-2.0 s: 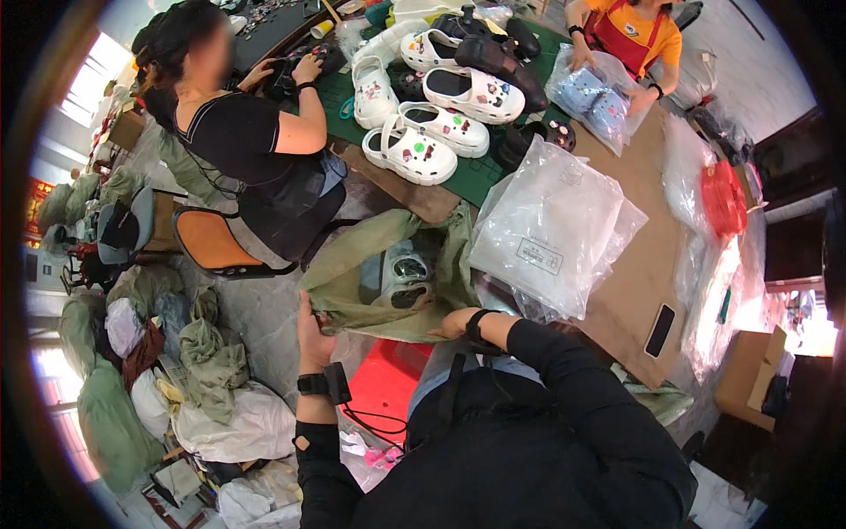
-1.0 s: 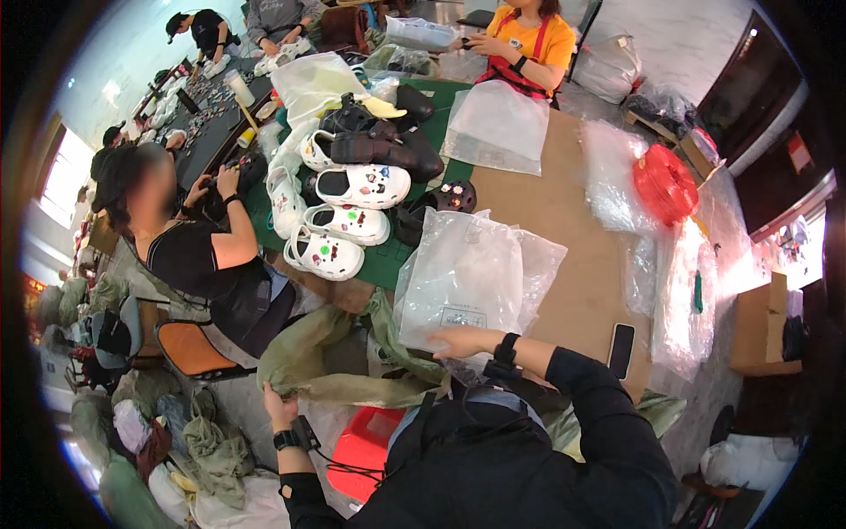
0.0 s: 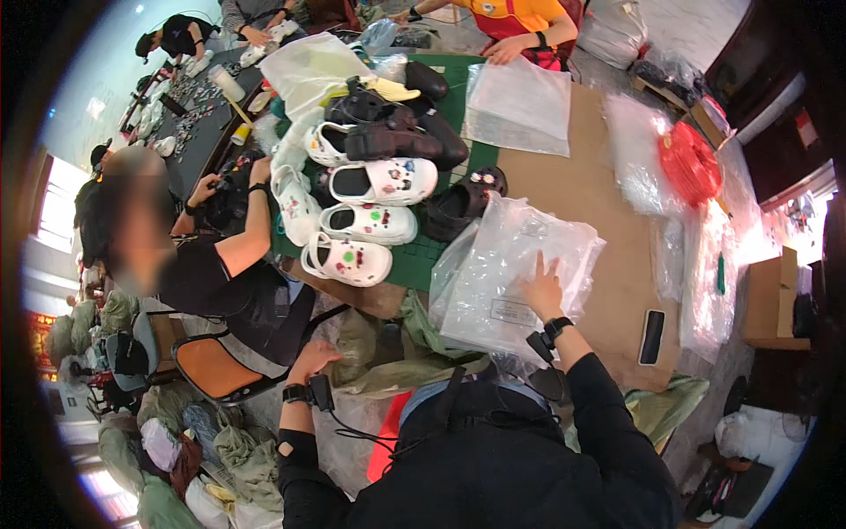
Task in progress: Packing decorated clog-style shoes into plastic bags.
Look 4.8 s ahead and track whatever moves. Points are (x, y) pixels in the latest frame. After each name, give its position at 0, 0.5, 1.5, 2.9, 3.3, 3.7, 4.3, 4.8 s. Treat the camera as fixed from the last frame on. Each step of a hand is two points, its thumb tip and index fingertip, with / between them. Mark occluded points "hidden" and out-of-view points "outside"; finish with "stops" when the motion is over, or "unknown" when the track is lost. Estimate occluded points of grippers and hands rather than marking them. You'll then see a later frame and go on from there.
green woven sack: (390, 354) (380, 333) stops
pair of black clogs with blue and pink charms: (383, 130) (383, 130) (431, 58) (523, 261) (524, 259) (557, 245) (563, 283) (547, 307)
clear plastic bag: (522, 278) (521, 277) (568, 314) stops
stack of clear plastic bags: (516, 280) (510, 279) (530, 300) stops
left hand: (338, 354)/(329, 348) (376, 208)/(357, 177) (382, 112)/(340, 83) (474, 352)/(491, 334) (474, 353)/(492, 340) (493, 334)/(499, 310) (517, 277)/(506, 253) (503, 293)/(505, 252)
right hand: (524, 285)/(543, 250) (525, 292)/(538, 263) (505, 301)/(523, 275) (555, 285)/(582, 275) (572, 280)/(583, 266) (603, 260)/(601, 249) (625, 340)/(622, 323) (592, 352)/(603, 331)

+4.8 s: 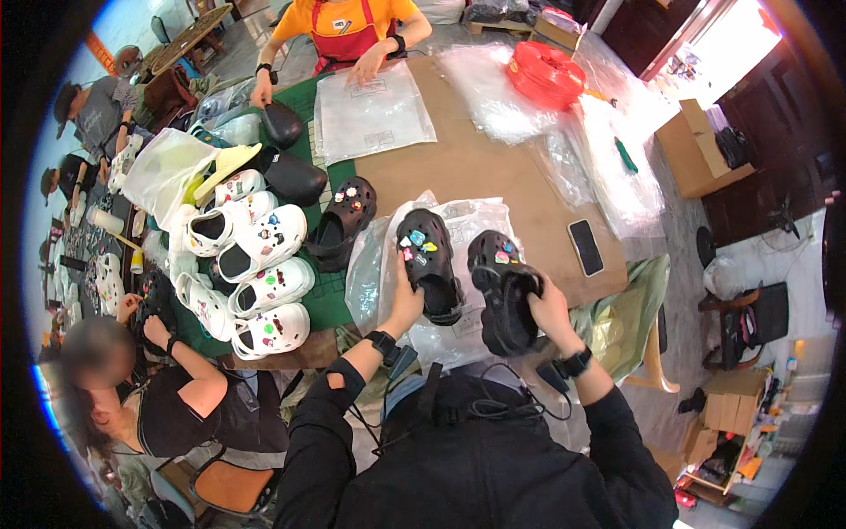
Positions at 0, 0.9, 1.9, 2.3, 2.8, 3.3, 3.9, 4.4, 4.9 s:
left hand: (419, 287)/(399, 250) (410, 193)/(464, 206) (244, 231)/(300, 200) (168, 233)/(188, 257) (175, 247)/(182, 279) (179, 275)/(186, 306) (112, 420)/(139, 458) (409, 287)/(419, 276) (488, 343)/(508, 339)
right hand: (530, 295)/(531, 270) (396, 332)/(385, 330) (386, 376)/(397, 367) (369, 362)/(367, 356) (349, 362)/(337, 354) (344, 364)/(332, 356) (348, 396)/(341, 388) (390, 253)/(386, 244) (406, 447)/(393, 445)

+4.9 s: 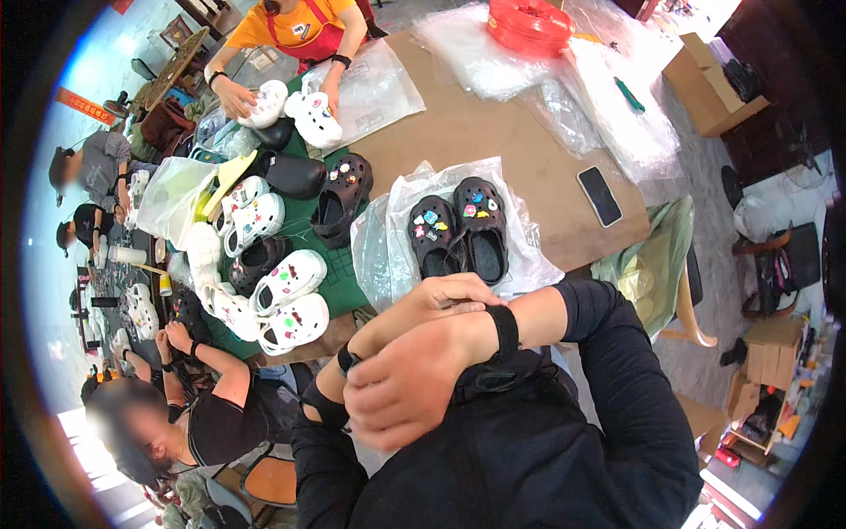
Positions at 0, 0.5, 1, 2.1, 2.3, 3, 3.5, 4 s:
pair of black clogs with blue and pink charms: (459, 234) (459, 234) (453, 236) (505, 298) (509, 300) (510, 266) (506, 250) (488, 246)
clear plastic bag: (473, 227) (473, 227) (473, 227) (463, 197) (472, 187) (528, 183) (501, 182) (471, 186)
left hand: (480, 312)/(502, 306) (480, 309)/(491, 299) (458, 338)/(470, 320) (443, 260)/(451, 237) (447, 259)/(454, 247) (460, 266)/(465, 250) (479, 288)/(494, 264) (461, 294)/(463, 274)
right hand: (395, 424)/(378, 423) (429, 261)/(433, 252) (451, 253)/(452, 226) (536, 326)/(506, 306) (529, 320)/(501, 300) (505, 288)/(510, 254) (505, 273)/(511, 239) (494, 274)/(490, 242)

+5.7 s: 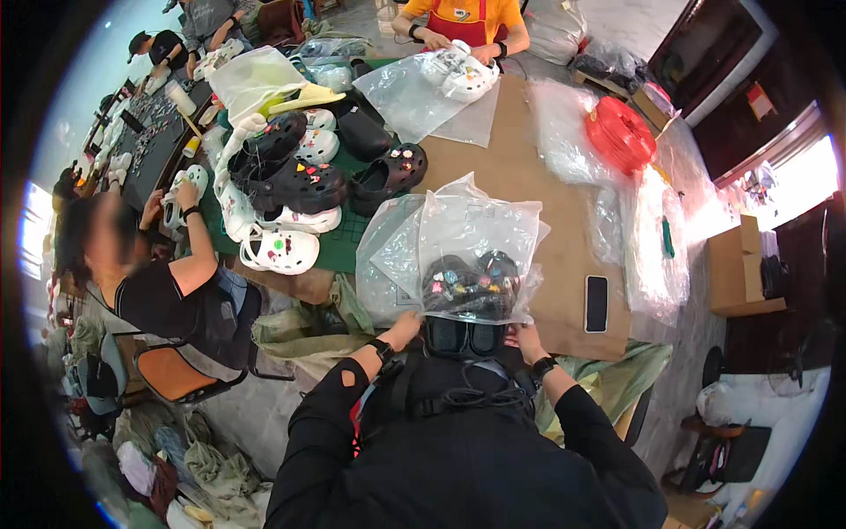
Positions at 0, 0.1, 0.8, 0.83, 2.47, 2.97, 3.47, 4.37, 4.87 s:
pair of black clogs with blue and pink charms: (469, 302) (470, 298) (459, 223) (459, 221) hidden hidden hidden hidden hidden
clear plastic bag: (476, 254) (479, 249) (468, 224) (467, 219) (327, 367) hidden hidden hidden hidden
left hand: (421, 316)/(424, 325) (421, 305)/(425, 313) (402, 241)/(404, 257) (406, 245)/(408, 259) (329, 401)/(330, 395) (328, 399)/(337, 388) (338, 385)/(342, 382) (305, 347)/(304, 338) (266, 323)/(262, 310)
right hand: (514, 320)/(509, 324) (523, 306)/(515, 312) (531, 214)/(549, 193) (517, 225)/(534, 193) (306, 379)/(296, 378) (365, 363)/(356, 364) (403, 358)/(406, 357) (354, 337)/(346, 332) (376, 313)/(377, 313)

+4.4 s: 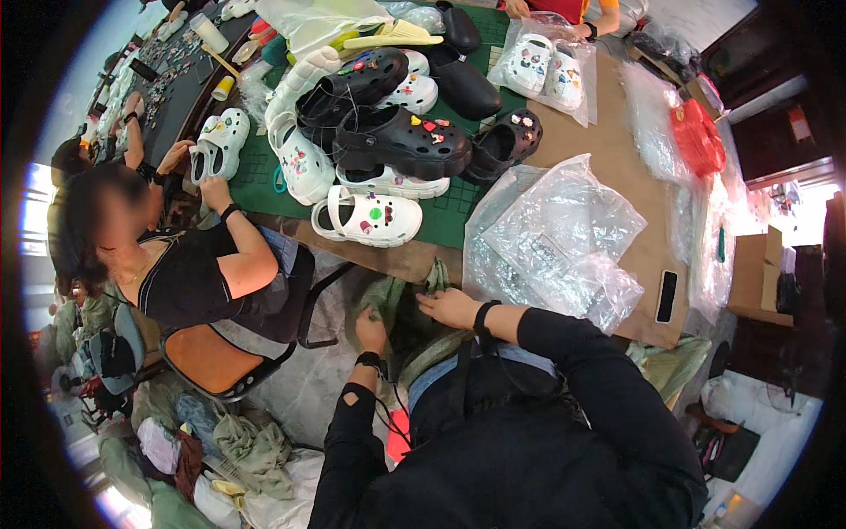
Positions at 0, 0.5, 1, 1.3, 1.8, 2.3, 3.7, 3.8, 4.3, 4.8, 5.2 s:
green woven sack: (407, 324) (403, 315) (399, 315) (438, 305) stops
stack of clear plastic bags: (553, 245) (553, 245) (553, 245) (558, 243) (550, 245) (545, 228) (548, 243) stops
pair of black clogs with red and yellow charms: (381, 119) (381, 119) (381, 119) (381, 119) (381, 119) (381, 119) (379, 99) (398, 90) (569, 193) (577, 235) (560, 239)
bagged pair of white clogs: (546, 70) (546, 70) (546, 70) (546, 70) (546, 70) (546, 70) (546, 70) (546, 70) (546, 70) (627, 181) (623, 172)
left hand: (375, 321)/(372, 310) (333, 298)/(327, 282) (346, 295)/(330, 277) (394, 276)/(382, 255) (533, 295)/(553, 274) (504, 266)/(515, 240) (372, 103)/(357, 92) (390, 99)/(374, 85) (555, 200)/(562, 182) (557, 260)/(540, 237) (434, 282)/(431, 276)
right hand: (442, 315)/(431, 308) (471, 290)/(471, 290) (449, 355)/(448, 344) (527, 280)/(529, 254) (603, 242)/(602, 240) (562, 237)/(569, 217) (537, 294)/(544, 260) (538, 293)/(542, 260) (569, 264)/(569, 257) (639, 220)/(645, 198) (640, 202)/(634, 180)

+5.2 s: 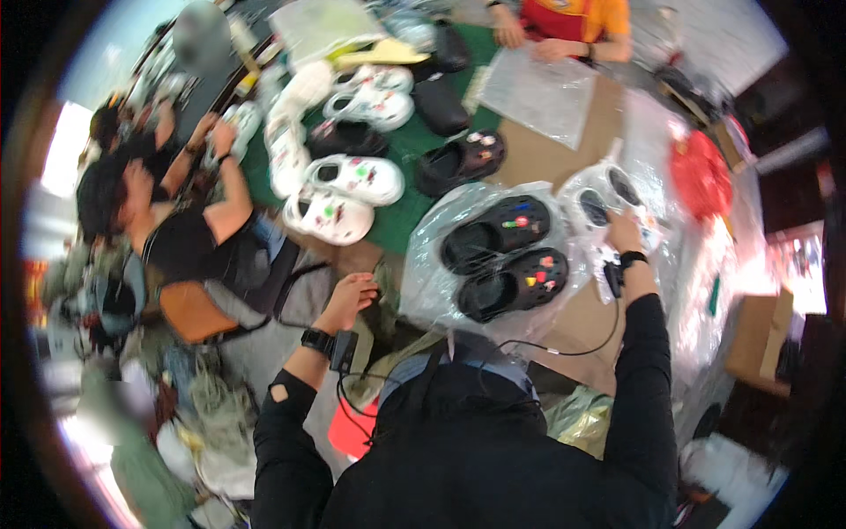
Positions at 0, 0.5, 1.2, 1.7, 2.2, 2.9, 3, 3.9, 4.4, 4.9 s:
green woven sack: (383, 331) (383, 331) (331, 335) (316, 337) (307, 336) (296, 324) (300, 321) (313, 329) (325, 326) (304, 322)
bagged pair of white clogs: (605, 205) (639, 192) (405, 317) (403, 335) (353, 349) hidden hidden (352, 320) stops
left hand: (371, 282)/(373, 277) (382, 346)/(358, 335) (378, 386)/(372, 385) (334, 381)/(337, 382) (332, 397)/(340, 401) (315, 380)/(320, 377) (308, 375)/(323, 373) (285, 381)/(309, 395) (270, 379)/(270, 381) (272, 387)/(272, 376)
right hand: (615, 237)/(611, 213) (664, 206)/(660, 197) (411, 276)/(398, 276) (380, 298)/(372, 301) (348, 339)/(338, 335) (374, 380)/(336, 361) (372, 377)/(344, 371) (437, 367)/(453, 345) (456, 354)/(460, 351) (393, 328)/(397, 311)

